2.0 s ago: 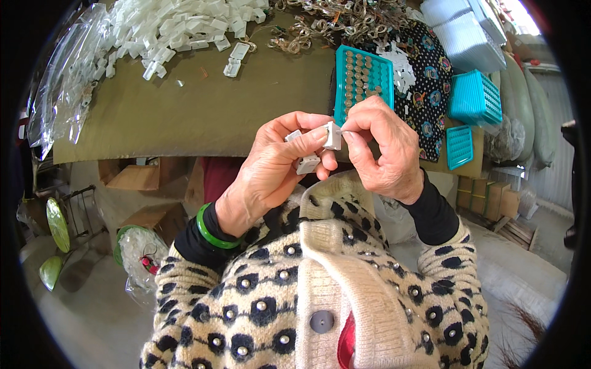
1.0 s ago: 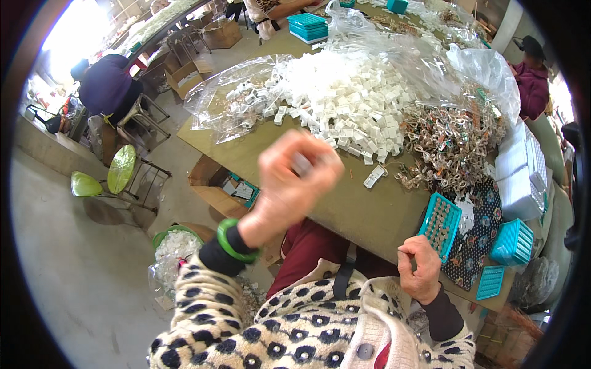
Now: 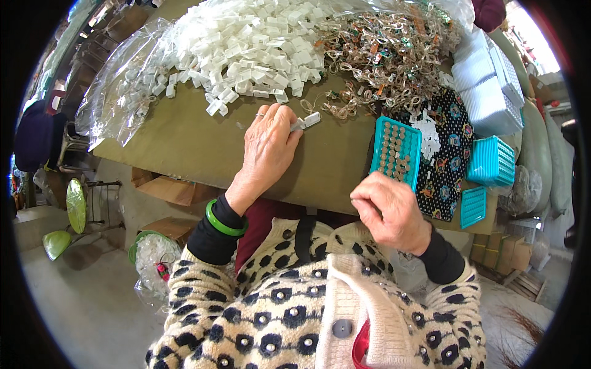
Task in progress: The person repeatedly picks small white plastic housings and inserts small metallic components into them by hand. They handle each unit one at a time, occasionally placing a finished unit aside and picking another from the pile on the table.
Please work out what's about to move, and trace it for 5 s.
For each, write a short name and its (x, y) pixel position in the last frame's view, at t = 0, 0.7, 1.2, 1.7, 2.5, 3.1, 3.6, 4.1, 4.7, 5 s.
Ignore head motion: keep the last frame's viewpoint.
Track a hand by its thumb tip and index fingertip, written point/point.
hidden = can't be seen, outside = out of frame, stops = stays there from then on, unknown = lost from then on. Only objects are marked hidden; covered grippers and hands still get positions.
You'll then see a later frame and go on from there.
white hinged plastic housing: (305, 122) (290, 127) (284, 131) (295, 135) (319, 144) (334, 151) (340, 150) (344, 153) (341, 152) (338, 152)
small circuit board with coiled wire: hidden hidden (328, 127) (322, 152) (346, 161) (353, 160) (356, 161) (351, 163) (347, 167) (343, 162)
left hand: (297, 130)/(290, 122) (291, 141)/(292, 126) (303, 143)/(297, 129) (311, 144)/(302, 134) (334, 155)/(320, 144) (341, 167)/(339, 147) (335, 170)/(336, 148) (339, 176)/(338, 153) (341, 170)/(338, 155) (337, 165)/(334, 157)
right hand: (358, 200)/(360, 198) (326, 94)/(329, 94) (344, 121)/(349, 126) (349, 160)/(357, 146) (355, 165)/(359, 166) (361, 166)/(365, 160) (364, 166)/(366, 162) (357, 169)/(357, 170) (356, 174)/(358, 169) (356, 176)/(361, 172)

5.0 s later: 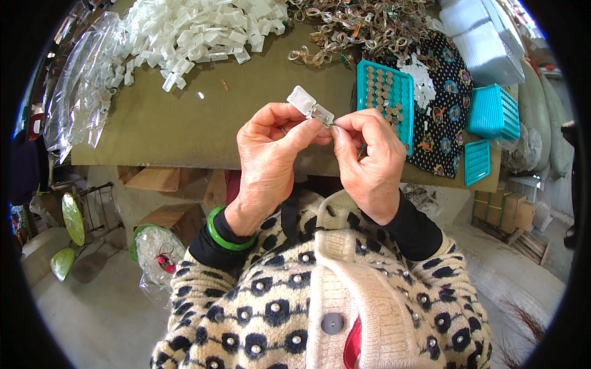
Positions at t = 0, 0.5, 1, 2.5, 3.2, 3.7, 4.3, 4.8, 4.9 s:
white hinged plastic housing: (310, 106) (305, 111) (297, 107) (173, 76) stops
white hinged plastic housing: (175, 77) (175, 77) (175, 77) (203, 85) (285, 119) (284, 102) (286, 104) (285, 109) (292, 115)
small circuit board with coiled wire: (319, 117) (317, 120) (309, 123) (290, 117) (306, 112) (304, 115) (297, 120) (296, 117) (300, 120)
left hand: (312, 122)/(307, 113) (310, 123)/(306, 112) (312, 133)/(295, 111) (196, 97)/(197, 94) (292, 149)/(286, 107) (285, 125)/(283, 101) (293, 132)/(281, 111) (295, 123)/(286, 115) (293, 126)/(285, 117)
right hand: (338, 132)/(343, 127) (330, 127)/(338, 126) (321, 136)/(324, 136) (307, 121)/(300, 117) (311, 121)/(312, 111) (313, 122)/(314, 116) (307, 122)/(306, 117) (318, 130)/(321, 124) (316, 130)/(319, 124)

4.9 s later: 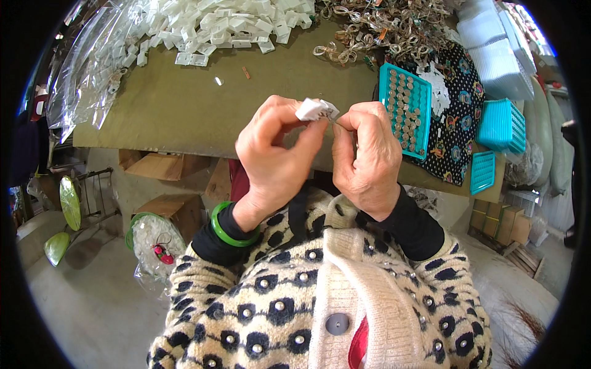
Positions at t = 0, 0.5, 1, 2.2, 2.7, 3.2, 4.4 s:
white hinged plastic housing: (317, 110) (311, 106) (319, 102) (380, 123) (392, 126) (396, 128) (392, 133)
small circuit board with coiled wire: (324, 115) (319, 116) (312, 120) (361, 133) (375, 135) (379, 137) (376, 143)
small stack of button batteries: hidden hidden hidden (413, 123) (395, 137) (391, 134) (393, 143)
left hand: (315, 120)/(309, 110) (310, 114)/(312, 100) (303, 119)/(306, 103) (361, 139)/(367, 123) (378, 148)/(378, 122) (380, 148)/(378, 125) (374, 140)/(379, 132)
right hand: (339, 127)/(344, 121) (332, 122)/(340, 126) (367, 141)/(375, 128) (416, 131)/(420, 125) (398, 143)/(405, 136) (399, 142)/(402, 134) (401, 156)/(406, 146)

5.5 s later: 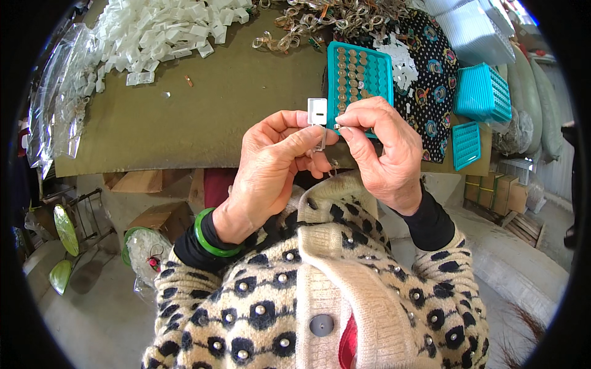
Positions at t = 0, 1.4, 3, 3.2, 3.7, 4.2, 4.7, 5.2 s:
white hinged plastic housing: (318, 122) (333, 123) (303, 149) (290, 132) (306, 138) (311, 140) (323, 124) (323, 124)
small white plastic tab: hidden hidden hidden hidden hidden (409, 102) (339, 118) (334, 119)
left hand: (313, 126)/(317, 124) (316, 147)/(318, 129) (292, 137)/(293, 133) (278, 136)/(274, 119) (294, 137)/(301, 120) (300, 136)/(306, 123) (303, 118)/(318, 106) (305, 115)/(318, 106)
right hand: (344, 128)/(346, 121) (337, 132)/(338, 103) (297, 157)/(300, 125) (400, 114)/(404, 102) (402, 112)/(403, 108) (404, 110)/(409, 111) (344, 117)/(351, 113) (336, 120)/(340, 117)

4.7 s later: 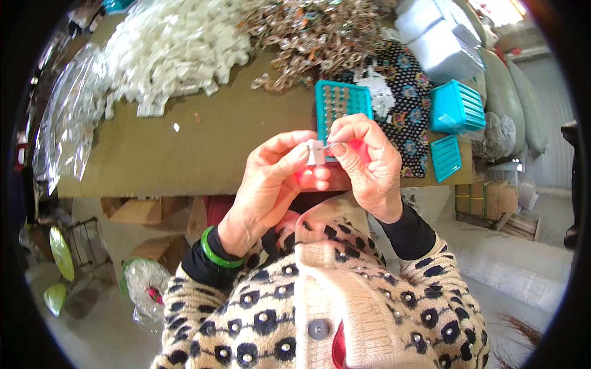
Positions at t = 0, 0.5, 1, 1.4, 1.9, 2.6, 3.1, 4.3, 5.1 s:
white hinged plastic housing: (315, 152) (315, 152) (312, 158) (310, 163) (286, 148) (275, 152) (256, 152) (271, 175) hidden
small white plastic tab: (328, 146) (324, 148) (319, 152) (318, 156) hidden hidden hidden hidden hidden
small circuit board with coiled wire: hidden hidden hidden hidden hidden (292, 74) (275, 104) (291, 148) (278, 175)
left hand: (298, 148)/(309, 137) (299, 145)/(310, 138) (299, 151)/(310, 144) (295, 152)/(307, 147) (263, 143)/(279, 131) (269, 139)/(281, 131) (247, 121)/(269, 118) (271, 142)/(278, 147) (256, 155)/(260, 163)
right hand: (332, 145)/(337, 141) (325, 148)/(328, 145) (326, 154)/(326, 151) (329, 154)/(328, 153) (292, 95)/(294, 94) (285, 46)/(281, 44) (321, 89)/(314, 89) (310, 155)/(309, 151) (290, 176)/(288, 171)

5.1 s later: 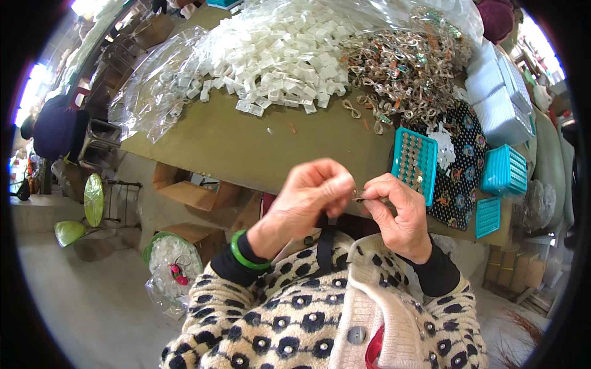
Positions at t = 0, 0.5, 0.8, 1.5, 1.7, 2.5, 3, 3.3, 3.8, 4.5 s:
white hinged plastic housing: (249, 108) (259, 117) (258, 113) (356, 179) (356, 178) (358, 157) (364, 161) (363, 162) (362, 163) (356, 164)
white hinged plastic housing: hidden hidden hidden (347, 170) (346, 170) (343, 170) (342, 173) (342, 175) (350, 188) (340, 173)
small circuit board with coiled wire: (357, 196) (359, 189) (349, 195) (365, 178) (369, 175) (376, 168) (370, 176) (365, 168) (367, 172) (367, 175)
left hand: (345, 174)/(344, 183) (251, 119)/(245, 109) (258, 122)/(250, 121) (361, 208)/(364, 159) (366, 206)/(367, 164) (360, 176)/(362, 150) (366, 182)/(363, 161) (365, 176)/(361, 166) (362, 172)/(359, 166) (362, 172)/(360, 156)
right hand: (365, 199)/(366, 194) (365, 193)/(366, 190) (359, 198)/(358, 195) (369, 185)/(376, 180) (373, 179)/(377, 173) (383, 170)/(384, 168) (376, 183)/(379, 174) (379, 189)/(379, 180) (379, 178)/(384, 175) (375, 180)/(380, 177)

